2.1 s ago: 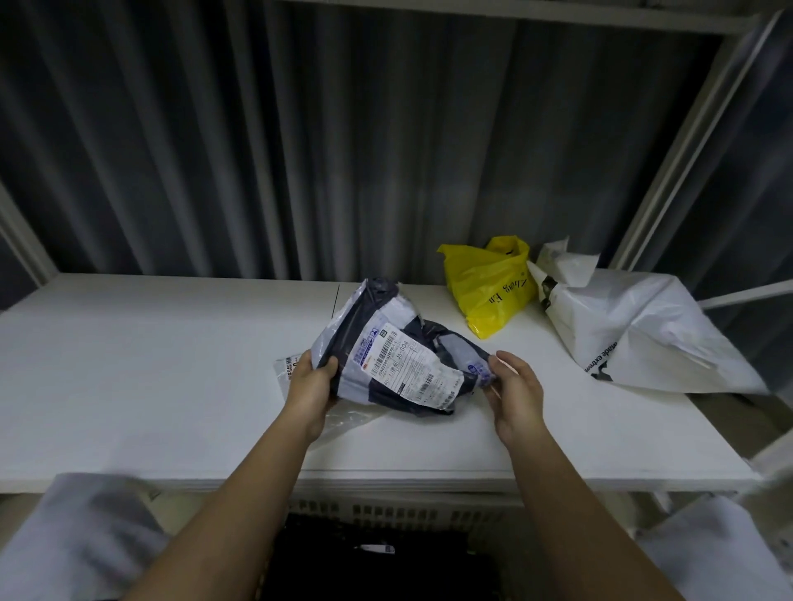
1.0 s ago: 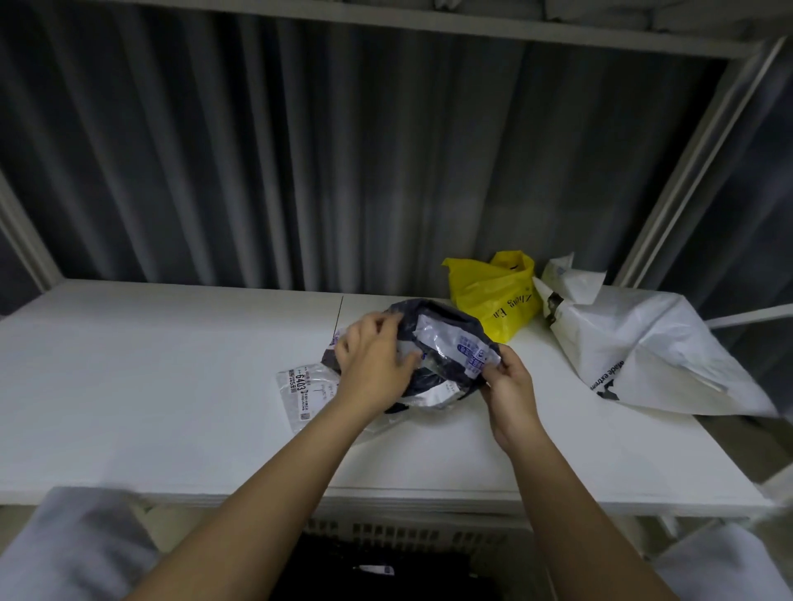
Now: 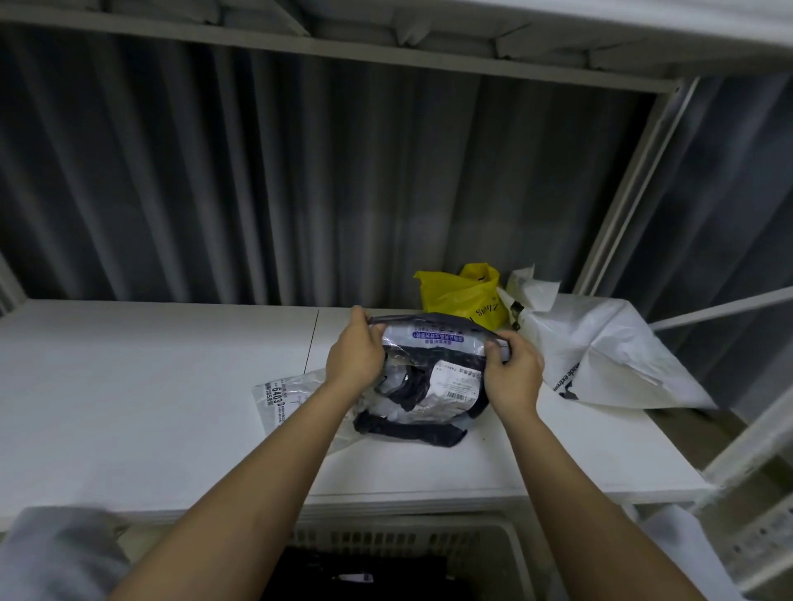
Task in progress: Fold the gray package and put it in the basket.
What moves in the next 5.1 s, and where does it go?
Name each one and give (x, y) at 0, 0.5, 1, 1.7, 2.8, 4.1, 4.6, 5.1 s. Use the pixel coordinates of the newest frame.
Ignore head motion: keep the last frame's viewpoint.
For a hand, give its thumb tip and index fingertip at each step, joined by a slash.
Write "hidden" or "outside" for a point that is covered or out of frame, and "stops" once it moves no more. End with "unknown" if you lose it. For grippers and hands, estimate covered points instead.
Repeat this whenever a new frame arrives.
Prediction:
dark gray taped package: (425, 378) (398, 355) (407, 372) (419, 366) (404, 416) (397, 420) (402, 421) (359, 365)
left hand: (379, 320)/(372, 322) (412, 314)/(408, 310) (351, 366)/(352, 316) (350, 361)/(347, 348) (405, 404)/(387, 372) (354, 382)/(348, 359) (359, 373)/(359, 359) (302, 330)/(315, 311)
right hand: (493, 343)/(493, 335) (410, 342)/(414, 305) (446, 333)/(437, 324) (493, 384)/(476, 377) (407, 415)/(419, 401) (403, 414)/(414, 409) (419, 387)/(426, 331) (404, 332)/(400, 316)

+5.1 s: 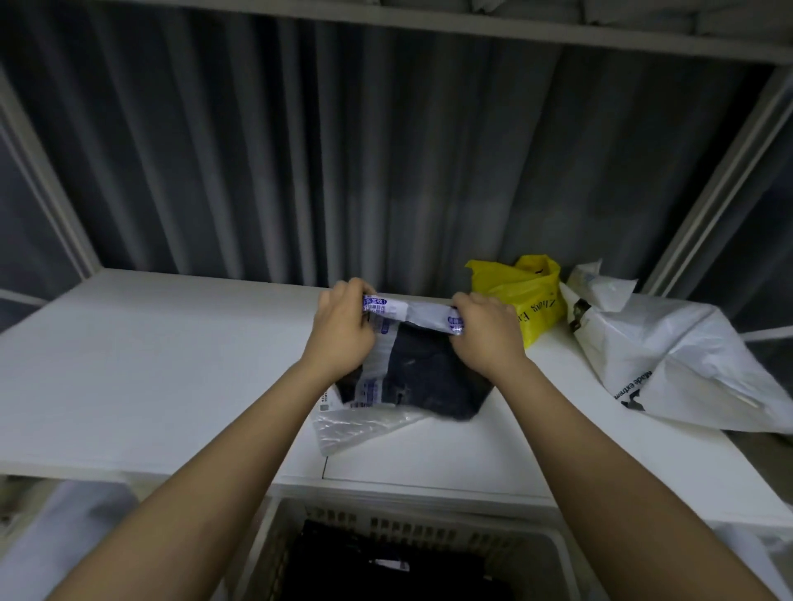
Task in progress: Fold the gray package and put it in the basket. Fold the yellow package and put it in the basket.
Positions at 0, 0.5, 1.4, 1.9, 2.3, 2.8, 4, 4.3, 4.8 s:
dark gray taped package: (413, 356) (381, 334) (384, 378) (436, 390) (423, 393) (425, 393) (364, 383) stops
small crumpled white package: (601, 288) (601, 288) (601, 288) (601, 288) (601, 288) (601, 288) (608, 286) (586, 288) (589, 266)
left hand: (357, 315)/(371, 297) (331, 350)/(326, 335) (334, 388)/(319, 386) (375, 394)/(368, 370) (361, 402)/(353, 372) (452, 389)/(460, 374) (495, 395)/(495, 385) (472, 390)/(468, 381) (454, 371)/(450, 368)
right hand: (462, 324)/(458, 308) (429, 342)/(427, 318) (440, 379)/(458, 366) (508, 420)/(521, 402) (501, 414)/(503, 400) (547, 403)/(535, 380) (582, 313)/(635, 279) (583, 321)/(597, 286) (554, 286)/(582, 263)

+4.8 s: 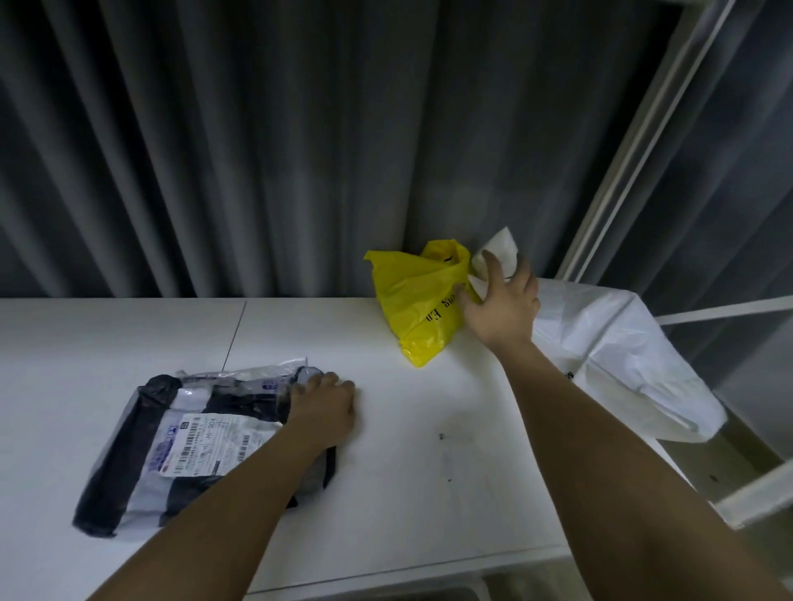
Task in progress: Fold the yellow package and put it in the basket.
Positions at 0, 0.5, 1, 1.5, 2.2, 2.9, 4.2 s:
yellow plastic package: (419, 297) (419, 297) (415, 299) (417, 293) (342, 294) (349, 315) (380, 463)
small crumpled white package: (497, 257) (458, 346) stops
left hand: (347, 401)/(345, 394) (408, 346)/(413, 340) (410, 318)/(372, 297) (399, 330)/(395, 330) (308, 308)/(307, 311) (234, 328)/(257, 330) (335, 409)/(301, 373)
right hand: (458, 284)/(490, 252) (492, 265)/(539, 228) (446, 267)/(443, 248) (434, 342)/(429, 334) (374, 381)/(385, 324) (403, 395)/(398, 373) (427, 392)/(430, 364)

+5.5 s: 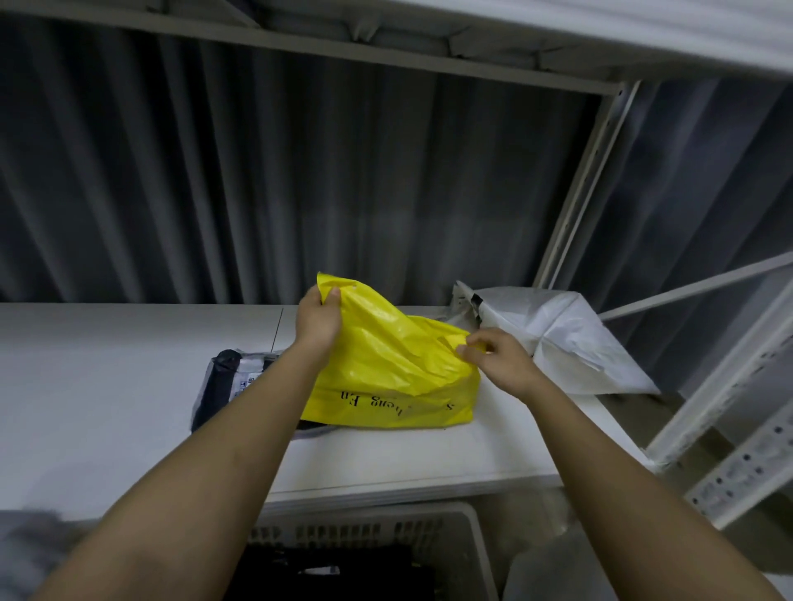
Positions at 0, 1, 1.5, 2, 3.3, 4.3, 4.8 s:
yellow plastic package: (390, 364) (401, 398) (419, 383) (425, 406) (412, 425) (410, 425) (414, 414)
left hand: (331, 285)/(332, 284) (408, 326)/(396, 334) (378, 333)/(374, 341) (393, 324)/(390, 326) (406, 406)/(393, 376) (404, 409)/(391, 381) (424, 479)/(403, 427)
right hand: (456, 347)/(459, 348) (451, 298)/(451, 306) (506, 279)/(497, 284) (480, 319)/(508, 294) (409, 409)/(424, 380) (408, 413)/(422, 386) (438, 486)/(418, 431)

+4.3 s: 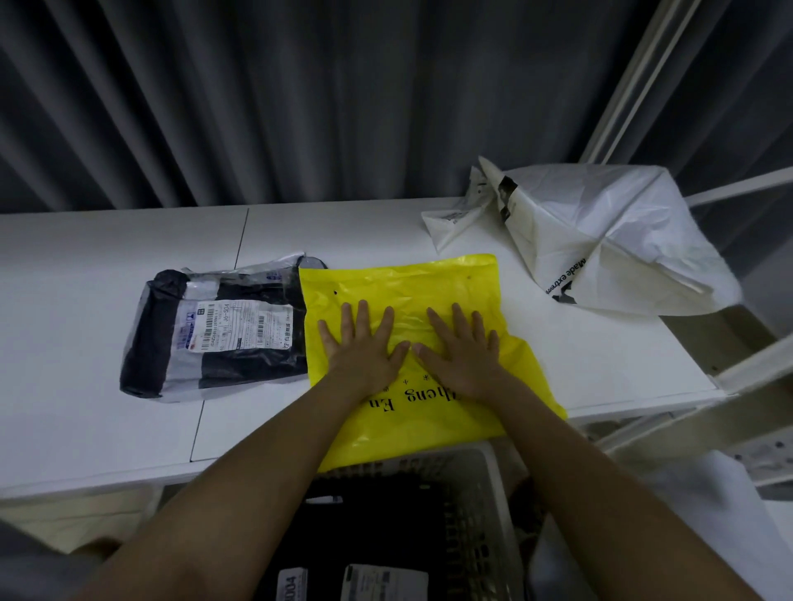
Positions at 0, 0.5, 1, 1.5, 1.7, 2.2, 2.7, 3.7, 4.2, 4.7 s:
yellow plastic package: (415, 359) (418, 353) (415, 337) (419, 271) (419, 389) (398, 388) (397, 369) (393, 362) (398, 362) (374, 356)
left hand: (407, 340)/(390, 304) (432, 442)/(405, 368) (323, 306)/(318, 223) (339, 290)/(326, 192) (368, 361)/(356, 302) (385, 401)/(367, 355) (420, 371)/(408, 326) (414, 388)/(393, 343) (345, 433)/(364, 374) (312, 442)/(329, 367)
right hand: (412, 347)/(430, 308) (451, 439)/(425, 371) (473, 308)/(472, 290) (530, 263)/(536, 240) (524, 347)/(536, 313) (440, 373)/(463, 324) (412, 373)/(420, 336) (413, 381)/(425, 331) (481, 448)/(449, 384) (430, 461)/(426, 382)

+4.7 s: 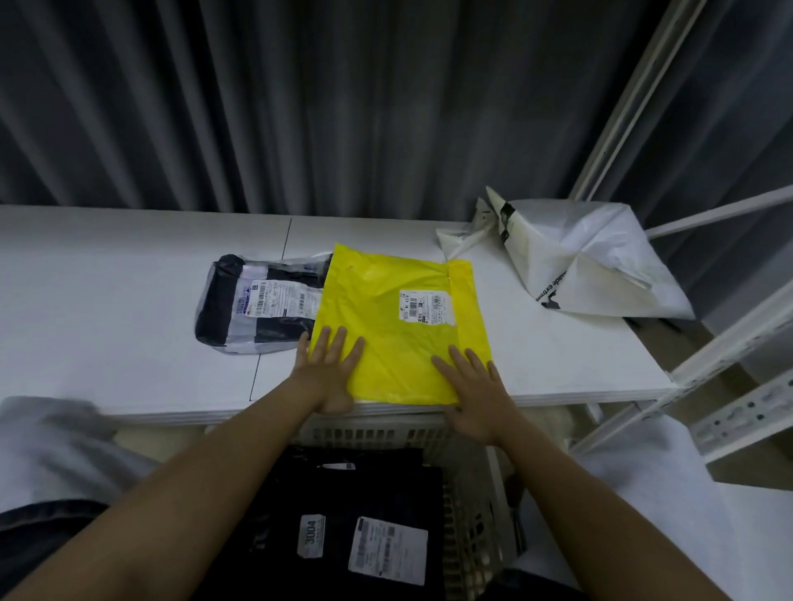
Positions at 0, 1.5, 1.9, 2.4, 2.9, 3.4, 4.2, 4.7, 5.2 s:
dark gray taped package: (270, 302) (270, 302) (270, 302) (270, 302) (277, 295) (278, 301) (307, 209) (397, 300) (387, 312)
yellow plastic package: (399, 328) (403, 335) (409, 332) (410, 329) (396, 322) (391, 323) (377, 334) stops
left hand: (346, 392)/(362, 336) (421, 303)/(413, 271) (418, 307)/(404, 276) (406, 299)/(389, 275) (277, 296)/(237, 278) (246, 313)/(209, 308) (254, 221)/(253, 216) (334, 302)/(329, 295) (280, 296)/(251, 294)
right hand: (439, 409)/(438, 353) (415, 309)/(427, 294) (419, 305)/(431, 280) (432, 310)/(452, 283) (351, 327)/(349, 298) (318, 350)/(314, 315) (366, 227)/(382, 230) (447, 265)/(475, 252) (383, 322)/(390, 294)

